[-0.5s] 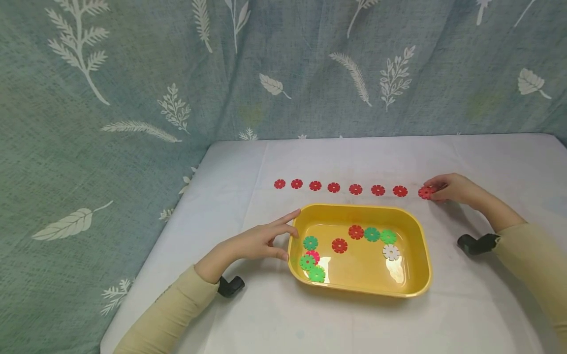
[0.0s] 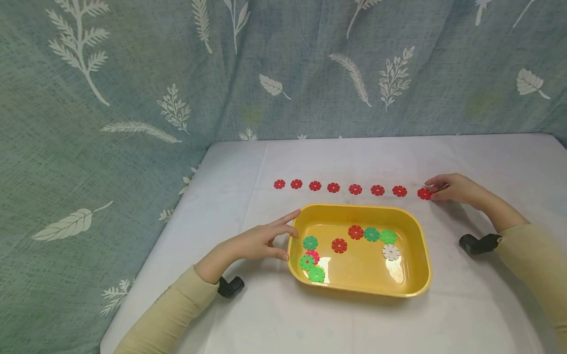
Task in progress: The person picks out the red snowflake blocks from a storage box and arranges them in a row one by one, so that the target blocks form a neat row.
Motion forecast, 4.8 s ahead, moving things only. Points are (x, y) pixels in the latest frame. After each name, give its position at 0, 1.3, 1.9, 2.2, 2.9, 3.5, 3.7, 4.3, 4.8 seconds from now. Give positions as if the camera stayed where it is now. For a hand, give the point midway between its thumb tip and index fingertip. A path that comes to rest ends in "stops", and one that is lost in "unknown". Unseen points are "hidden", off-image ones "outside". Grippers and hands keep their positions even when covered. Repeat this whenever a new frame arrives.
red snowflake block: (339, 246) (339, 246) (339, 246) (339, 246) (338, 246) (336, 247) (336, 247) (334, 235) (345, 214)
right hand: (415, 192) (363, 196) (330, 228) (325, 236) (326, 249) (324, 251) (323, 249) (321, 237) (333, 218)

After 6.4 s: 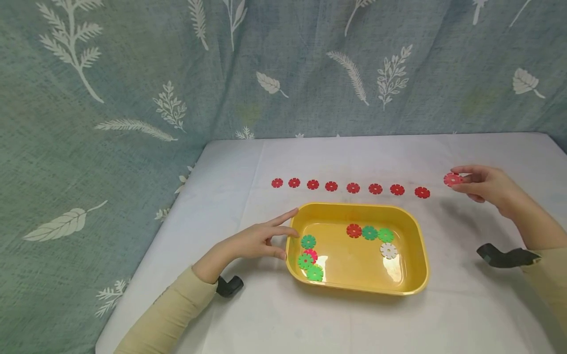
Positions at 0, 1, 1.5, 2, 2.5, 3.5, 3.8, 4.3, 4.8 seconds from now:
red snowflake block: (453, 180) (447, 192) stops
right hand: (436, 178) (433, 193) (434, 195) (435, 193) (447, 169) (372, 195) (348, 214) (340, 234) (334, 242)

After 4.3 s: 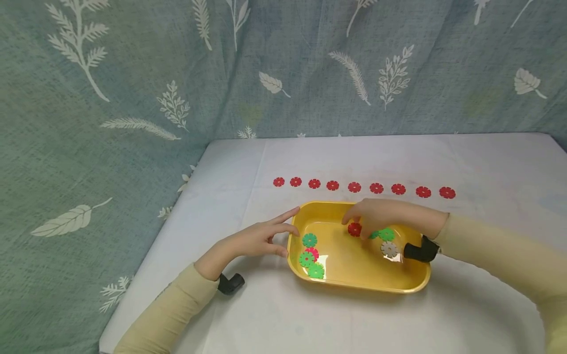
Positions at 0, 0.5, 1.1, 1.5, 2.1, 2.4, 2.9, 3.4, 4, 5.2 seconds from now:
red snowflake block: (354, 229) (350, 235) (334, 249) (332, 259) (330, 256) (328, 252) (335, 215) (351, 198) (408, 175) (484, 179)
right hand: (342, 232) (335, 240) (320, 253) (319, 261) (318, 259) (317, 252) (322, 220) (339, 201) (395, 177) (468, 175)

